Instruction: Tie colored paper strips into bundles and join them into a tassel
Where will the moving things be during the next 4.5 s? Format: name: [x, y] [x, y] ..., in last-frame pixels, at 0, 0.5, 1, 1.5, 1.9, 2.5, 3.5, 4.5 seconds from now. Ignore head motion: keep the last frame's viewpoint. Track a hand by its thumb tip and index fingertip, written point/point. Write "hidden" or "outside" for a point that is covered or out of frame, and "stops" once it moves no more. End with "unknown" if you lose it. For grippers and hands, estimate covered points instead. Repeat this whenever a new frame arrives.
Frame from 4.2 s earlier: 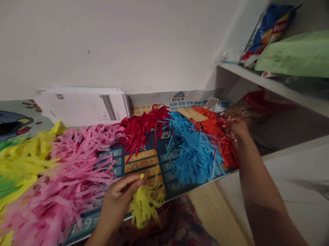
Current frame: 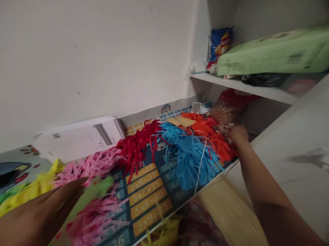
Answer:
light green paper tassel: [48, 215] [129, 179] [149, 190] [152, 196] [152, 195] [152, 194] [153, 188] [151, 187]

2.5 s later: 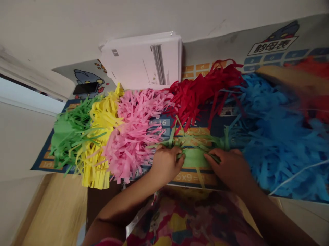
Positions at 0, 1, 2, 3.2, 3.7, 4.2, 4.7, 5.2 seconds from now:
light green paper tassel: [194, 154] [200, 152] [196, 148] [197, 152] [198, 149] [200, 152] stops
left hand: [182, 154]/[180, 155] [192, 167]/[189, 162] [185, 153]/[180, 156] [184, 161]/[186, 159] [187, 153]/[182, 154] [187, 159]/[189, 160] [188, 158]/[187, 158] [187, 154]/[186, 155]
right hand: [206, 153]/[209, 156] [211, 158]/[211, 163] [206, 149]/[212, 153] [215, 157]/[207, 159] [212, 151]/[213, 153] [223, 158]/[211, 159] [215, 153]/[214, 154] [213, 148]/[214, 151]

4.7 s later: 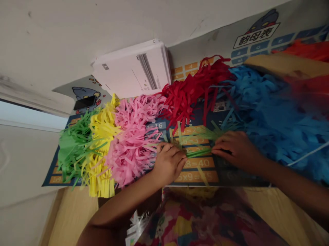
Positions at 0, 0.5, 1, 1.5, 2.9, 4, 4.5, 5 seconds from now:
light green paper tassel: [198, 150] [198, 151] [198, 147] [198, 153] [239, 234] [176, 174] [168, 174] [178, 188]
left hand: [186, 158]/[186, 158] [186, 154]/[185, 155] [198, 158]/[193, 155] [189, 160]/[188, 160] [202, 219]/[224, 215] [162, 150]/[167, 152] [156, 144]/[166, 149] [180, 154]/[183, 157]
right hand: [212, 149]/[212, 151] [210, 146]/[213, 148] [203, 150]/[207, 155] [212, 152]/[209, 154] [217, 206]/[213, 198] [213, 109]/[213, 114] [212, 107]/[214, 111] [210, 131]/[210, 131]

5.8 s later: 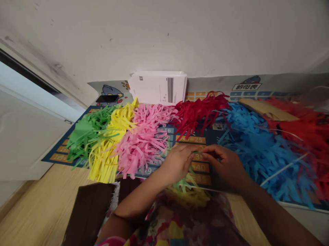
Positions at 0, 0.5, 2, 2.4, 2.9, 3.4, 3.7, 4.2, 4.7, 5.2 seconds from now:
light green paper tassel: [184, 179] [183, 180] [193, 146] [195, 146] [204, 179] [210, 180] [206, 181] [194, 182] [206, 195] [222, 211]
white string: [283, 168] [283, 168] [283, 168] [283, 168] [283, 168] [283, 168] [283, 168] [283, 168] [275, 167] [231, 177]
left hand: [195, 154]/[200, 150] [202, 161]/[202, 158] [205, 157]/[211, 159] [205, 158]/[210, 159] [214, 162]/[211, 160] [216, 166]/[220, 167] [209, 164]/[208, 164] [205, 166]/[200, 165] unknown
right hand: [204, 154]/[201, 154] [205, 156]/[204, 160] [213, 157]/[208, 159] [214, 155]/[209, 158] [216, 163]/[214, 164] [221, 165]/[215, 164] [225, 160]/[218, 159] unknown

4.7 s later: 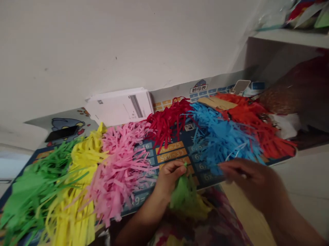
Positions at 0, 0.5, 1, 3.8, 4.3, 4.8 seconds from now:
light green paper tassel: [197, 202] [213, 211] outside outside outside outside
yellow paper tassel: [198, 207] [198, 207] [198, 207] outside outside outside
white string: [234, 152] [209, 172] [224, 195] hidden outside outside
right hand: [222, 164]/[219, 167] [217, 185]/[217, 193] [236, 240]/outside outside outside unknown

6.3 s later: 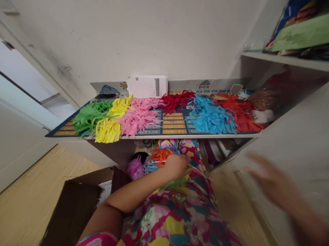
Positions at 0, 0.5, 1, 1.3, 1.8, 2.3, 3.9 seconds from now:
light green paper tassel: [176, 184] [203, 174] [210, 168] [209, 188] [205, 160] [186, 149] hidden
yellow paper tassel: [207, 161] [208, 161] [204, 152] [195, 163] [210, 156] [186, 159] hidden
white string: [202, 174] [175, 147] [179, 133] [178, 148] [182, 130] hidden [194, 182]
bunch of orange, blue and red tassels: [159, 160] [186, 157] [182, 146] [184, 160] [181, 148] [190, 152] [145, 155]
left hand: [193, 169]/[186, 165] [173, 149]/[168, 154] [177, 138]/[170, 143] [175, 136]/[168, 143] [177, 127]/[180, 134] unknown

